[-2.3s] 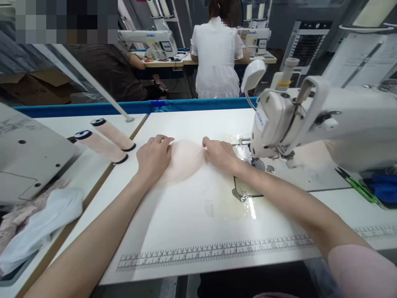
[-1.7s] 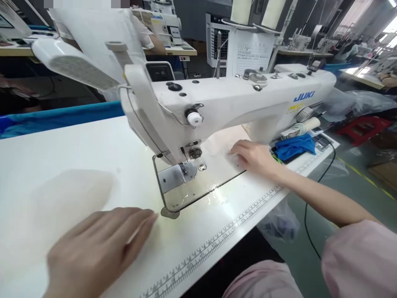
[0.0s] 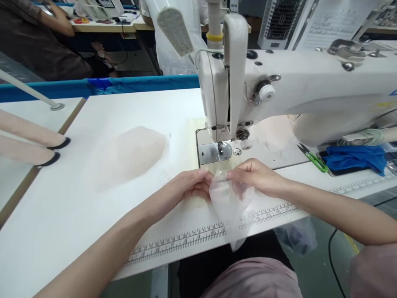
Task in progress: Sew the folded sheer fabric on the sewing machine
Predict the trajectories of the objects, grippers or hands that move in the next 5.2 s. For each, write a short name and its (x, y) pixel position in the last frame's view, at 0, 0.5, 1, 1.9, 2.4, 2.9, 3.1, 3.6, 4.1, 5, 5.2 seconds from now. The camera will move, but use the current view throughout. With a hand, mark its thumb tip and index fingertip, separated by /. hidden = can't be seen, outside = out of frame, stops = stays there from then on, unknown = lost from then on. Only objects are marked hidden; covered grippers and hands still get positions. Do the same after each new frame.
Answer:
sheer pale pink fabric piece: (231, 203) (227, 190) (234, 197) (227, 189) (224, 178) (225, 177) (225, 177) (225, 177) (225, 177) (223, 181) (222, 171)
left hand: (214, 174)/(217, 190) (194, 175)/(209, 171) (229, 259)/(224, 256) (233, 178)/(222, 177) (219, 171)/(217, 175) (220, 175)/(221, 176) (221, 175)/(220, 177) (221, 175)/(221, 177) (225, 176)/(220, 178) (221, 177)/(217, 182) (220, 174)/(219, 165)
right hand: (223, 176)/(238, 192) (225, 170)/(233, 183) (227, 169)/(237, 182) (228, 177)/(230, 179) (229, 171)/(228, 170) (231, 174)/(228, 171) (230, 175)/(228, 172) (231, 174)/(228, 172) (233, 174)/(225, 174) (228, 172)/(227, 174) (227, 164)/(225, 167)

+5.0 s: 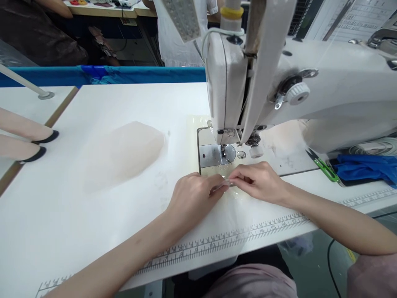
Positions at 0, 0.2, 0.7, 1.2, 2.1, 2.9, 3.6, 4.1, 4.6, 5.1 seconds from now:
sheer pale pink fabric piece: (228, 190) (226, 178) (231, 176) (229, 171) (227, 172) (230, 183) (228, 163) (227, 173) (228, 171) (228, 164)
left hand: (224, 183)/(219, 189) (223, 180)/(222, 170) (225, 184)/(232, 172) (223, 177)/(232, 164) (221, 174)/(229, 161) (216, 203)/(223, 195) (228, 167)/(217, 180) (227, 189)/(226, 185) (219, 190)/(232, 178) (214, 174)/(230, 163)
right hand: (232, 178)/(231, 180) (231, 169)/(228, 172) (234, 164)/(230, 163) (236, 164)/(232, 160) (234, 162)/(230, 155) (243, 188)/(243, 188) (244, 159)/(236, 161) (242, 178)/(238, 181) (242, 174)/(235, 179) (241, 160)/(231, 166)

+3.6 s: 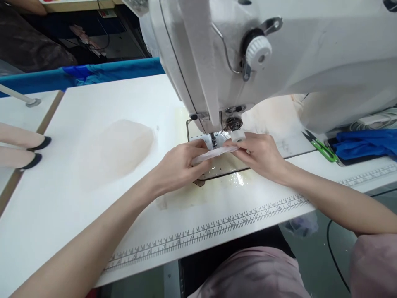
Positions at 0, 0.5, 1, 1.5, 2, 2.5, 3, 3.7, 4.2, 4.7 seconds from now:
sheer pale pink fabric piece: (216, 152) (217, 163) (218, 161) (218, 154) (213, 150) (217, 156) (216, 152) (214, 148) stops
left hand: (215, 156)/(207, 171) (217, 179)/(217, 175) (210, 181)/(223, 168) (205, 165)/(220, 153) (208, 150)/(217, 152) (215, 176)/(223, 163) (213, 164)/(219, 153) (210, 163)/(218, 154) (209, 158)/(216, 149) (212, 162)/(210, 144)
right hand: (233, 147)/(224, 150) (233, 167)/(229, 170) (232, 163)/(226, 169) (231, 148)/(222, 155) (223, 148)/(222, 152) (228, 161)/(223, 166) (227, 150)/(222, 156) (228, 154)/(220, 154) (227, 149)/(222, 152) (231, 149)/(220, 149)

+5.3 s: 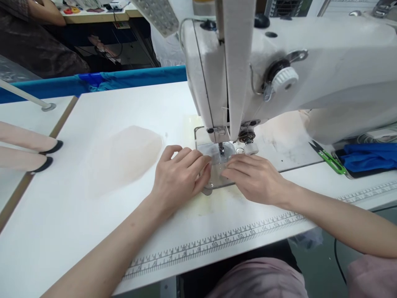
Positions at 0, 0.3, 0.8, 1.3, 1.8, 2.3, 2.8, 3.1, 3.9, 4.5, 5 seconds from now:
sheer pale pink fabric piece: (218, 166) (220, 163) (223, 162) (225, 162) (225, 162) (222, 164) (223, 162) (224, 160) (222, 156) (222, 153) (221, 153)
left hand: (207, 164)/(213, 160) (215, 169)/(225, 161) (222, 177)/(227, 161) (227, 179)/(228, 160) (227, 178)/(227, 158) (218, 181)/(223, 175) (221, 185)/(227, 172) (220, 185)/(226, 172) (219, 181)/(228, 171) (222, 178)/(225, 165) (222, 172)/(221, 158)
right hand: (234, 172)/(221, 174) (236, 172)/(225, 174) (233, 169)/(231, 170) (232, 168)/(229, 159) (232, 167)/(229, 157) (230, 196)/(230, 174) (237, 177)/(230, 177) (237, 174)/(229, 175) (237, 168)/(228, 169) (238, 168)/(226, 165) (238, 161)/(227, 158)

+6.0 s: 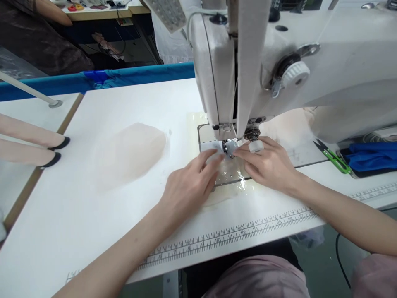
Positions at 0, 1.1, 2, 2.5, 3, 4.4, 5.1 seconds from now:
sheer pale pink fabric piece: (225, 151) (221, 186) (223, 183) (223, 183) (223, 182) (229, 196) (223, 170)
left hand: (216, 174)/(223, 163) (222, 177)/(219, 173) (222, 177)/(227, 178) (223, 176)/(227, 179) (221, 177)/(226, 178) (227, 186)/(238, 181) (226, 177)/(221, 160)
right hand: (246, 159)/(237, 157) (231, 181)/(231, 171) (237, 174)/(231, 175) (237, 174)/(231, 178) (239, 173)/(231, 178) (238, 192)/(240, 197) (234, 164)/(232, 169)

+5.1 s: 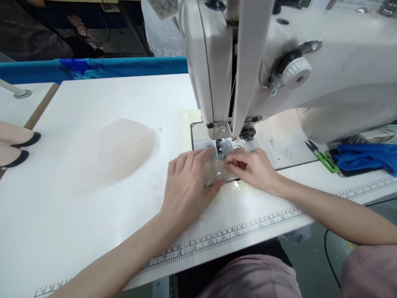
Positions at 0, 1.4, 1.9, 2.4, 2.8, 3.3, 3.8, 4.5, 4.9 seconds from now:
sheer pale pink fabric piece: (216, 171) (223, 164) (223, 164) (217, 163) (217, 158) (219, 162) (218, 159) (218, 150) (217, 151)
left hand: (219, 177)/(215, 160) (220, 171)/(226, 159) (219, 170)/(226, 158) (225, 190)/(220, 179) (206, 160)/(217, 161) (221, 171)/(221, 172) (216, 181)/(227, 172) (213, 165)/(224, 157) (214, 173)/(224, 163)
right hand: (228, 164)/(226, 169) (237, 161)/(228, 159) (236, 160)/(229, 158) (234, 164)/(227, 168) (231, 159)/(226, 157) (230, 163)/(228, 165) (234, 165)/(231, 172) (234, 156)/(227, 157) (239, 160)/(227, 161)

